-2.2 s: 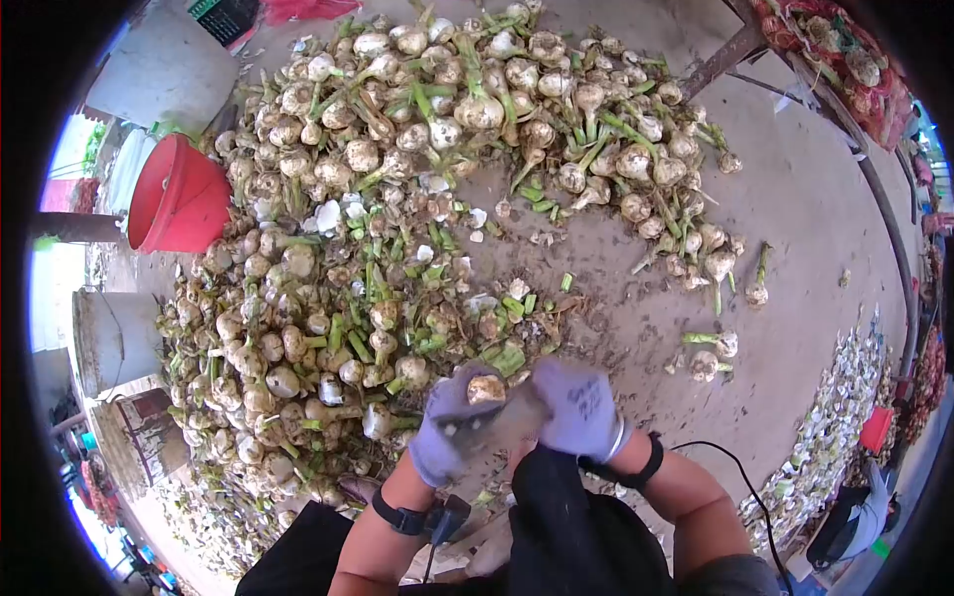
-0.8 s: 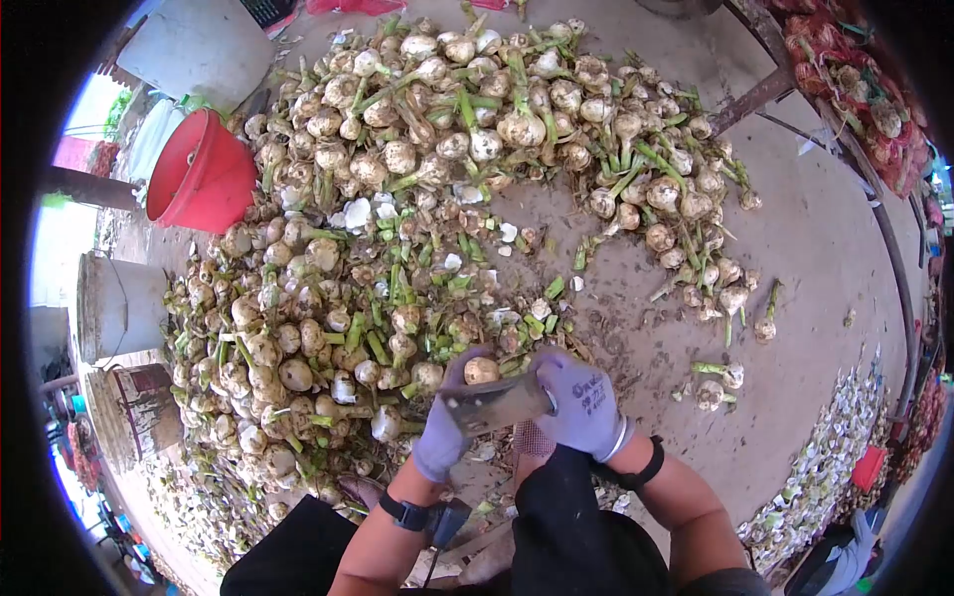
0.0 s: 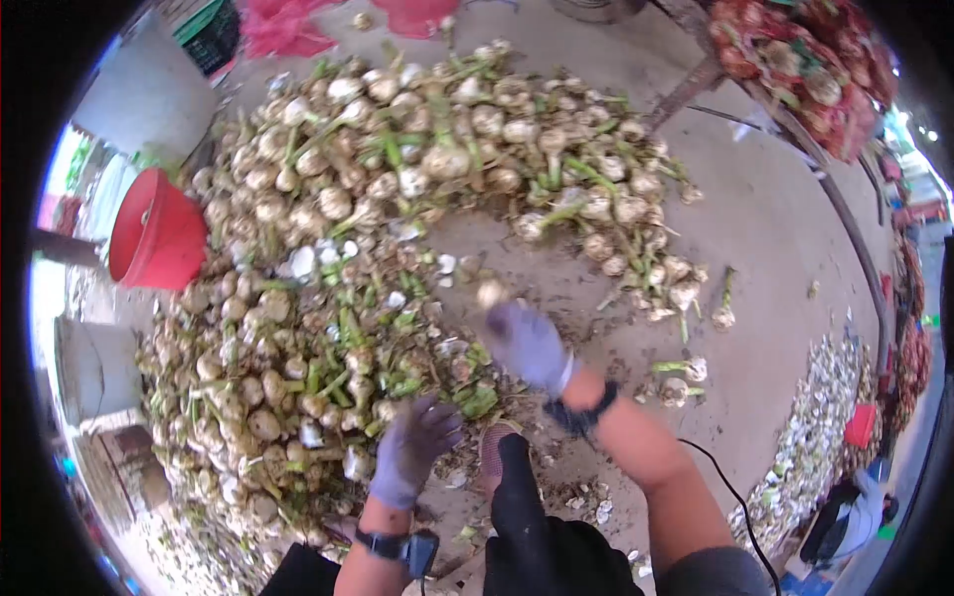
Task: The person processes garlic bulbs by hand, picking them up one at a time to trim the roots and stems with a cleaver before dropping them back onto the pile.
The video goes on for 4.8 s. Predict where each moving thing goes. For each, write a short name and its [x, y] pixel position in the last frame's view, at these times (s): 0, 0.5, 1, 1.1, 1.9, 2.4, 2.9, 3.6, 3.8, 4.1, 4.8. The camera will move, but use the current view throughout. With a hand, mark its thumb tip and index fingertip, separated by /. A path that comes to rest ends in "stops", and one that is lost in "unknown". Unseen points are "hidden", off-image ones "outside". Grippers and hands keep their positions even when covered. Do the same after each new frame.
steel cleaver: [439, 447] [434, 455] [470, 395] [455, 381] [447, 445] [484, 418] [507, 426] [605, 380] [628, 368] [656, 352] [533, 358]
garlic bulb with pale stem: [492, 295] [415, 421] [411, 406] [362, 420] hidden hidden hidden hidden hidden hidden hidden
garlic bulb with green stem: [529, 226] [529, 226] [529, 226] [529, 226] [443, 403] [453, 423] [434, 402] [382, 413] [279, 427] hidden hidden
garlic bulb with green stem: [674, 392] [674, 392] [674, 392] [674, 392] [674, 392] [674, 392] [674, 392] [674, 392] [653, 390] [616, 386] [485, 436]
left hand: [397, 404]/[432, 402] [444, 437]/[428, 396] [438, 414]/[414, 386] [381, 421]/[370, 390] [446, 413]/[454, 388] [461, 445]/[454, 414] [452, 421]/[423, 381] [375, 434]/[366, 399] [280, 433]/[294, 402] [493, 438]/[479, 394] [500, 462]/[479, 399]
right hand: [485, 344]/[493, 327] [484, 447]/[477, 409] [485, 417]/[492, 413] [477, 404]/[487, 399] [487, 443]/[484, 400] [508, 425]/[508, 401] [498, 432]/[497, 418] [580, 414]/[594, 415] [664, 397]/[678, 400] [620, 389]/[631, 389] [546, 395]/[558, 380]

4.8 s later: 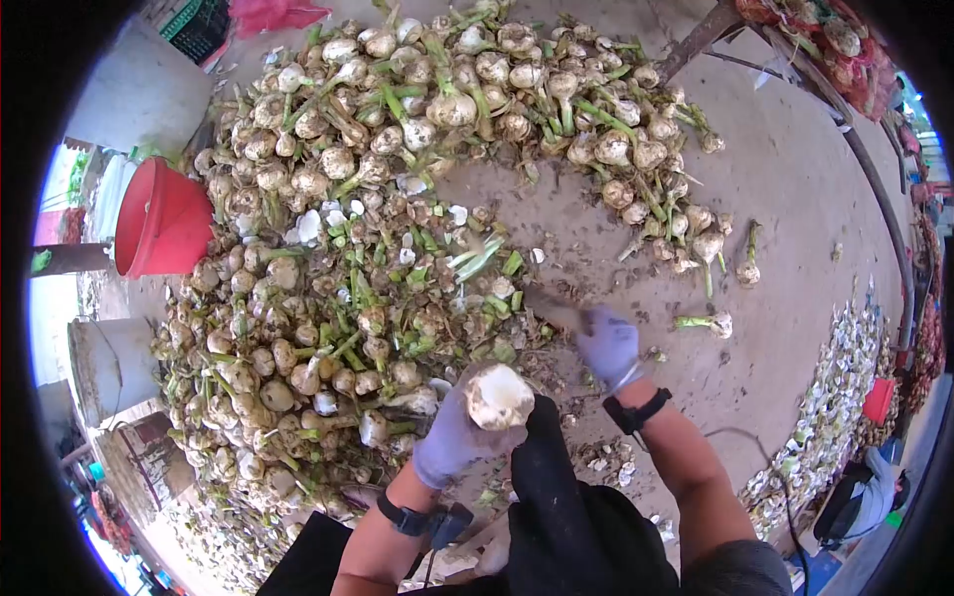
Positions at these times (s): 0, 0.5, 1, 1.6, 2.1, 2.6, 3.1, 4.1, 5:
steel cleaver: [552, 311] [592, 316] [656, 283] [495, 416] [562, 326] [617, 243] [456, 414] [473, 344] [457, 424]
garlic bulb with green stem: [499, 396] [343, 370] [375, 411] [375, 411] hidden hidden hidden hidden hidden
white garlic bulb with green stem: [721, 323] [721, 323] [622, 317] [490, 375] [382, 373] [347, 433] stops
large garlic bulb: [617, 194] [617, 194] [617, 194] [617, 194] [617, 194] [577, 217] [453, 363] [344, 389] hidden
garlic bulb with green stem: hidden hidden hidden hidden hidden hidden [523, 274] [523, 274] [453, 381]
left hand: [517, 424]/[495, 356] [359, 372]/[358, 342] [527, 385]/[510, 347] [507, 399]/[492, 356] [418, 366]/[407, 343] [447, 358]/[462, 339] [469, 384]/[446, 336] [379, 392]/[365, 363] [484, 411]/[453, 357]
right hand: [567, 351]/[578, 335] [582, 357]/[586, 357] [631, 331]/[639, 309] [542, 397]/[547, 372] [534, 365]/[546, 366] [594, 283]/[606, 273] [514, 400]/[508, 360] [491, 376]/[499, 373] [510, 412]/[504, 374]

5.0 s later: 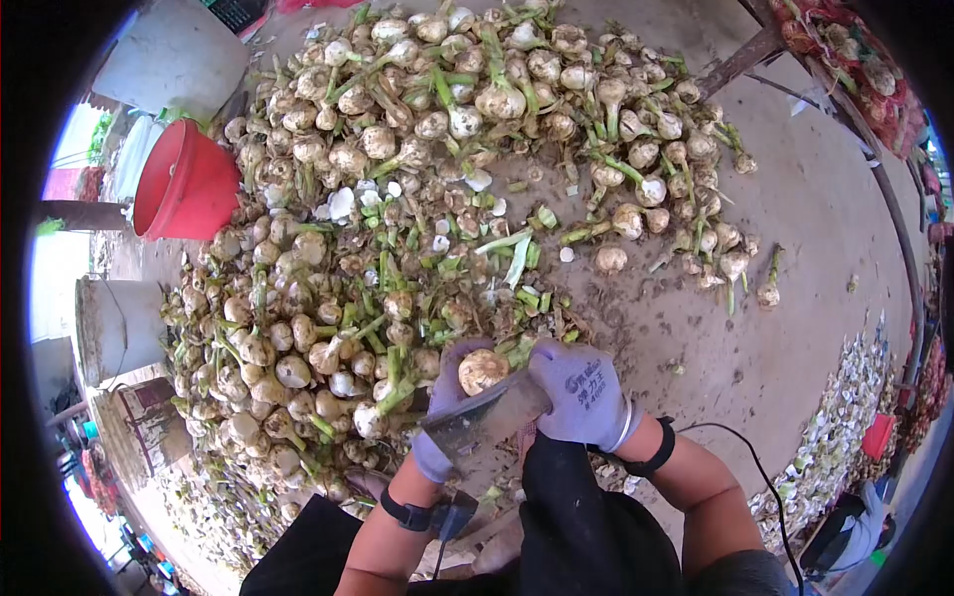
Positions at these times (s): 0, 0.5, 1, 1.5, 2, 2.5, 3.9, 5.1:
steel cleaver: [484, 417] [527, 349] [551, 272] [499, 409] [501, 336] hidden [580, 167] [576, 319]
garlic bulb with pale stem: [610, 259] [610, 259] [526, 327] [487, 370] [426, 362] hidden hidden hidden
garlic bulb with yellowish stem: [628, 221] [628, 221] [628, 221] [628, 221] [628, 221] [545, 277] [241, 410] hidden
large garlic bulb with green stem: [607, 173] [607, 173] [607, 173] [607, 173] [607, 173] [607, 173] [607, 173] [495, 377]
left hand: [515, 405]/[486, 348] [492, 376]/[476, 345] [523, 390]/[478, 319] [514, 398]/[494, 356] [460, 358]/[441, 336] [492, 344]/[477, 312] [261, 398]/[282, 357] [521, 419]/[496, 363]
right hand: [539, 409]/[537, 370] [529, 382]/[528, 366] [535, 334]/[553, 316] [546, 394]/[548, 362] [516, 366]/[520, 373] [549, 297]/[570, 259] [589, 200]/[614, 192] [580, 338]/[591, 323]

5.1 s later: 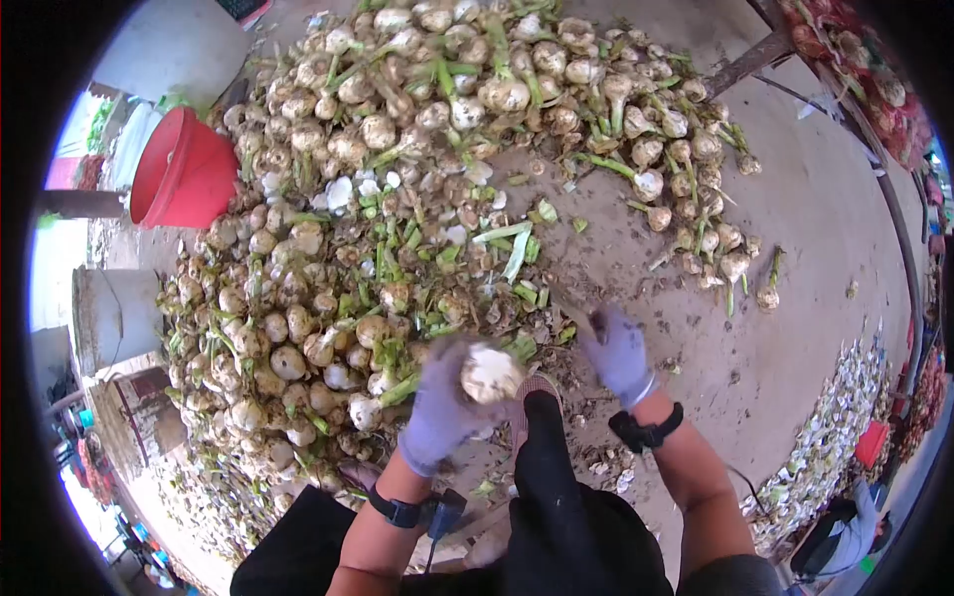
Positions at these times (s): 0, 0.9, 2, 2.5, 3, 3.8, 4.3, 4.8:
steel cleaver: [574, 316] hidden [639, 143] [530, 394] [541, 321] [593, 317] [612, 332] [624, 231]
small brownish garlic bulb: [659, 218] [593, 242] hidden hidden hidden hidden hidden hidden
white garlic bulb with long green stem: [647, 185] [647, 185] [652, 180] [495, 367] [497, 407] [559, 258] hidden hidden
left hand: [516, 417]/[492, 359] [446, 350]/[466, 331] [344, 366]/[388, 342] [515, 403]/[507, 344] [510, 444]/[506, 380] [521, 307]/[545, 264] [584, 325]/[580, 304] [427, 365]/[416, 323]
right hand: [578, 336]/[589, 320] [591, 263]/[608, 232] [633, 180]/[654, 181] [560, 401]/[555, 359] [568, 361]/[577, 343] [584, 340]/[584, 345] [620, 346]/[624, 346] [612, 269]/[630, 263]

